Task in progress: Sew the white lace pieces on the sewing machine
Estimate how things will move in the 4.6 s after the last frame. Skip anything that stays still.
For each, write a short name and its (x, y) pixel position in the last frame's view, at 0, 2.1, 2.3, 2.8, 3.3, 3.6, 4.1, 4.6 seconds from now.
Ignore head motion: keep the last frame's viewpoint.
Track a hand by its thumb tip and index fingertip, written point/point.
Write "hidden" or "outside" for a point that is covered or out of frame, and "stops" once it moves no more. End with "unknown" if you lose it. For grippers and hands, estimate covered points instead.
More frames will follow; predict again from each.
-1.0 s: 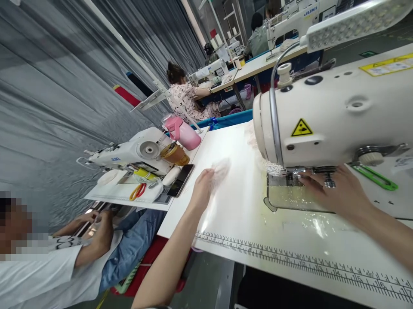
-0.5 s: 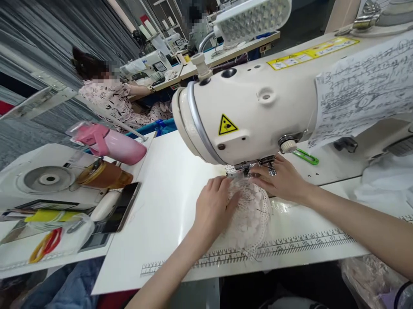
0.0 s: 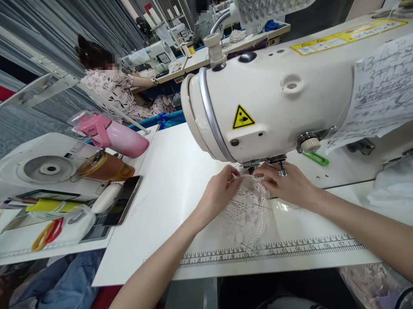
white lace piece: (247, 210) (244, 191) (243, 183) (234, 180) (240, 182) (241, 182) stops
left hand: (241, 178)/(238, 179) (246, 185)/(253, 172) (246, 194)/(250, 181) (218, 202)/(224, 197) (231, 182)/(240, 187) (237, 184)/(245, 189) (237, 194)/(252, 177) (237, 194)/(252, 177)
right hand: (265, 176)/(255, 175) (263, 178)/(255, 179) (264, 178)/(255, 178) (262, 183)/(253, 182) (257, 182)/(249, 180) (261, 184)/(254, 190) stops

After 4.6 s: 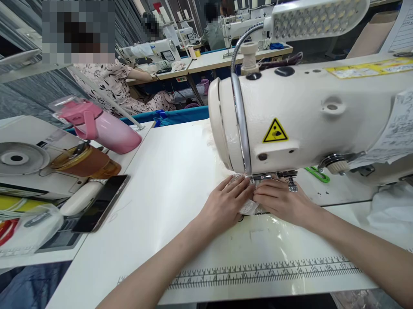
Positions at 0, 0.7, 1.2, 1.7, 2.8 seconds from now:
white lace piece: (246, 194) (246, 190) (239, 182) (234, 178) (236, 181)
left hand: (237, 205)/(254, 187) (249, 201)/(257, 188) (242, 200)/(253, 191) (241, 199)/(249, 188) (249, 202)/(251, 187)
right hand: (262, 196)/(256, 202) (271, 187)/(264, 196) (266, 195)/(254, 196) (264, 196)/(255, 199) (265, 192)/(258, 191)

